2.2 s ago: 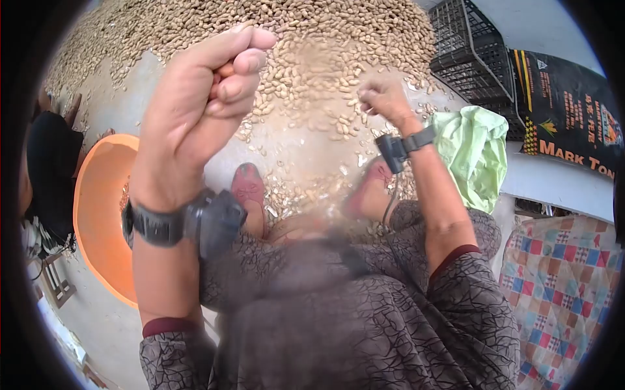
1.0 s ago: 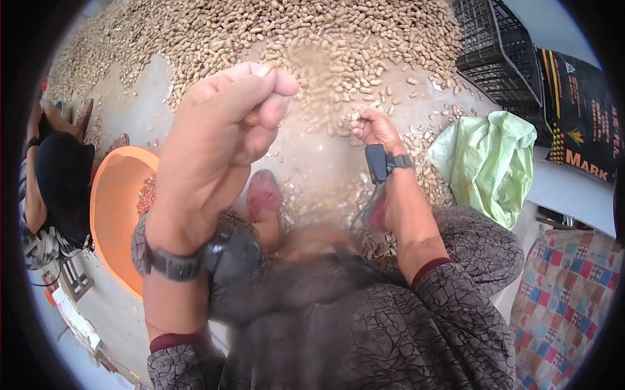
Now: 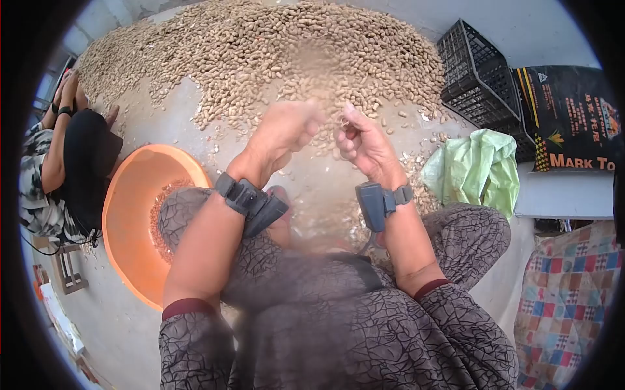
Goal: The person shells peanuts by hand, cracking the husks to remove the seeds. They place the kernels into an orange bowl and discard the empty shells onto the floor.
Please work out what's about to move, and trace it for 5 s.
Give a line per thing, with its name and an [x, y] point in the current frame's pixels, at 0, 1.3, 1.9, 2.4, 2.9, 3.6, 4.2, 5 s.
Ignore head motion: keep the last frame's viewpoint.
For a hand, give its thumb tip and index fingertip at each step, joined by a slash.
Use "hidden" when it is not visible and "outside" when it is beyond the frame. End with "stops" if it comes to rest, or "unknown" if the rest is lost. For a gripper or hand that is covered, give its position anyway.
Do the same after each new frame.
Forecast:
peanut pod: [343, 121] [319, 119] [322, 114] [329, 117] [336, 115] [336, 120] hidden hidden
left hand: [312, 104]/[320, 119] [310, 101]/[313, 114] [306, 105]/[308, 112] [323, 120]/[328, 120] [330, 118]/[331, 127] [314, 106]/[329, 109] [320, 120]/[323, 123] [325, 112]/[324, 141]
right hand: [346, 108]/[346, 124] [314, 127]/[320, 121] [324, 119]/[322, 124] [342, 117]/[335, 123] [343, 114]/[339, 124] [342, 121]/[330, 134] [325, 118]/[321, 133] [340, 117]/[336, 122]

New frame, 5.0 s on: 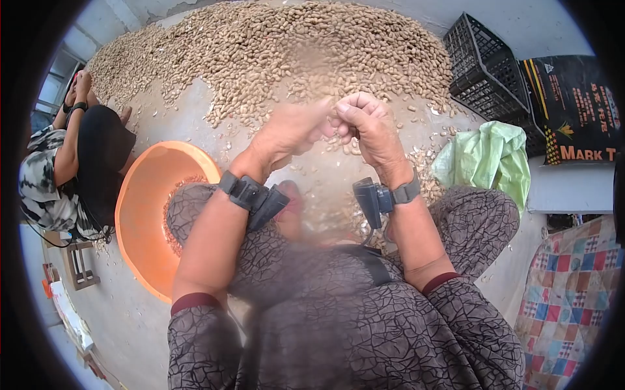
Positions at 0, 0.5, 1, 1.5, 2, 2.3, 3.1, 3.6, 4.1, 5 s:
peanut pod: [335, 105] [338, 109] [342, 120] [339, 118] hidden hidden hidden hidden hidden hidden
peanut pod: hidden hidden hidden hidden hidden hidden hidden hidden [359, 118] [363, 91]
left hand: [328, 101]/[328, 129] [337, 108]/[343, 127] [347, 130]/[352, 135] [341, 127]/[340, 133] [329, 123]/[334, 131] [335, 98]/[340, 109] [340, 84]/[345, 97] [342, 83]/[349, 94] [324, 78]/[329, 92] [359, 94]/[370, 107]
right hand: [342, 105]/[339, 110] [341, 109]/[339, 115] [348, 109]/[344, 122] [344, 113]/[344, 128] [358, 115]/[359, 120] [393, 127]/[393, 132] [372, 146]/[388, 147] [363, 151]/[369, 151] [363, 112]/[361, 114] [367, 96]/[368, 101]

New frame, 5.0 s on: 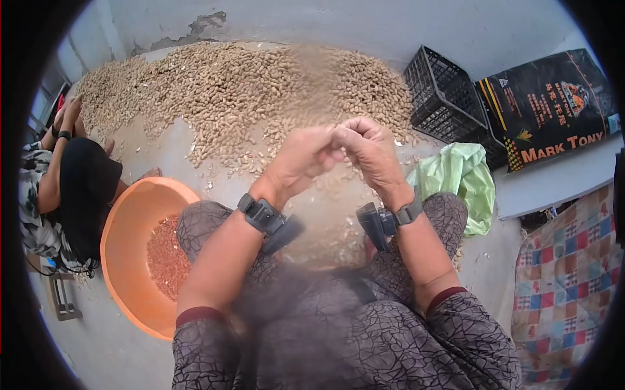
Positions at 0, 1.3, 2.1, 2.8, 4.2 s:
left hand: [333, 130]/[342, 140] [379, 137]/[390, 141] [376, 139]/[382, 137] [367, 133]/[377, 143] [355, 136]/[365, 139]
right hand: [340, 131]/[341, 135] [382, 137]/[374, 140] [377, 137]/[372, 142] [374, 132]/[369, 142] [363, 131]/[356, 142]

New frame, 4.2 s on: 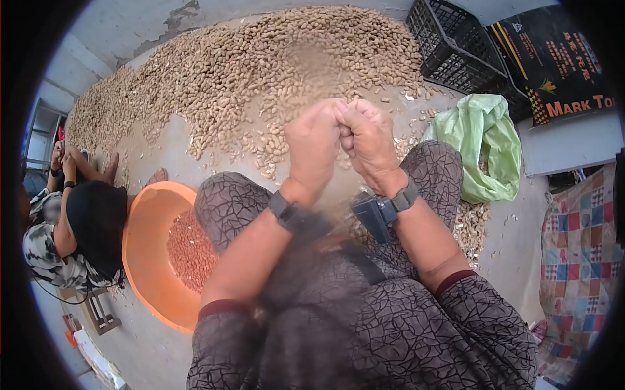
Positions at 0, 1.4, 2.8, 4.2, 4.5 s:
left hand: [332, 111]/[347, 112] [318, 98]/[329, 111] [178, 105]/[191, 118] [347, 113]/[354, 106] [351, 129]/[367, 125]
right hand: [342, 103]/[336, 117] [336, 115]/[341, 119] [346, 131]/[360, 148] [365, 100]/[344, 108] [345, 127]/[332, 116]

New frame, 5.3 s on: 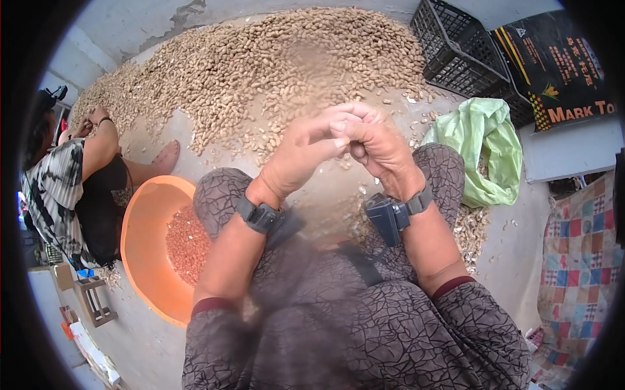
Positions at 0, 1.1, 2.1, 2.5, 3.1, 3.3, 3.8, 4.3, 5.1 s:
left hand: [346, 144]/[362, 126] [331, 118]/[347, 118] [327, 116]/[334, 109] [323, 122]/[320, 127] [315, 106]/[318, 124] [300, 101]/[314, 112] [356, 142]/[356, 144] [320, 112]/[328, 113] [331, 116]/[337, 105]
right hand: [339, 122]/[325, 121] [326, 129]/[327, 128] [333, 114]/[328, 118] [319, 128]/[324, 133] [341, 117]/[341, 124] [344, 120]/[339, 148] [351, 99]/[335, 131] [342, 118]/[341, 117] [348, 115]/[341, 122]

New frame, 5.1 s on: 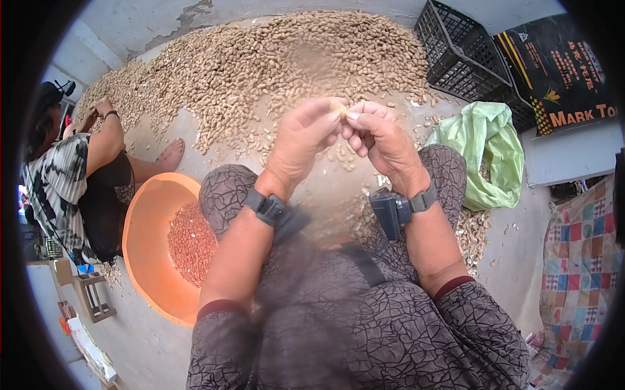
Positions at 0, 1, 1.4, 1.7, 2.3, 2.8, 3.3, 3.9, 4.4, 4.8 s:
left hand: [338, 113]/[344, 103] [348, 123]/[345, 120] [340, 117]/[346, 116] [324, 100]/[339, 112] [324, 103]/[337, 118] [329, 113]/[338, 114] [327, 109]/[339, 120] [335, 117]/[352, 120] [335, 120]/[357, 119] [344, 114]/[358, 131]
right hand: [355, 113]/[348, 120] [357, 112]/[344, 114] [358, 110]/[342, 112] [348, 119]/[341, 104] [340, 119]/[332, 110] [347, 113]/[337, 105] [341, 121]/[336, 108] [339, 121]/[329, 114] [342, 117]/[328, 123] [339, 122]/[330, 126]

